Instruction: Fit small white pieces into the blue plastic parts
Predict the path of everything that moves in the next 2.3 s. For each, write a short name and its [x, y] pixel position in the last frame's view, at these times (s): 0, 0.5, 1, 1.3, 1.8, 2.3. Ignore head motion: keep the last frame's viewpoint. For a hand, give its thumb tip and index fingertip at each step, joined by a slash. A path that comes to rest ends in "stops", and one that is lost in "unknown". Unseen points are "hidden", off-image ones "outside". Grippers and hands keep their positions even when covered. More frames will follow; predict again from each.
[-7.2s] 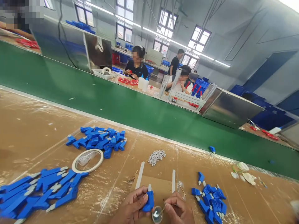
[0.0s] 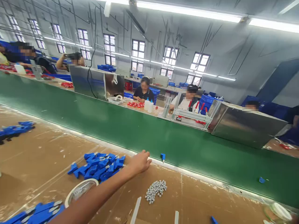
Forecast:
blue plastic part with white tip: [163, 157] [161, 159] outside outside outside outside
left hand: [149, 159]/[148, 157] [165, 158]/[164, 159] [148, 219]/[147, 218] [144, 222]/[144, 220] outside outside

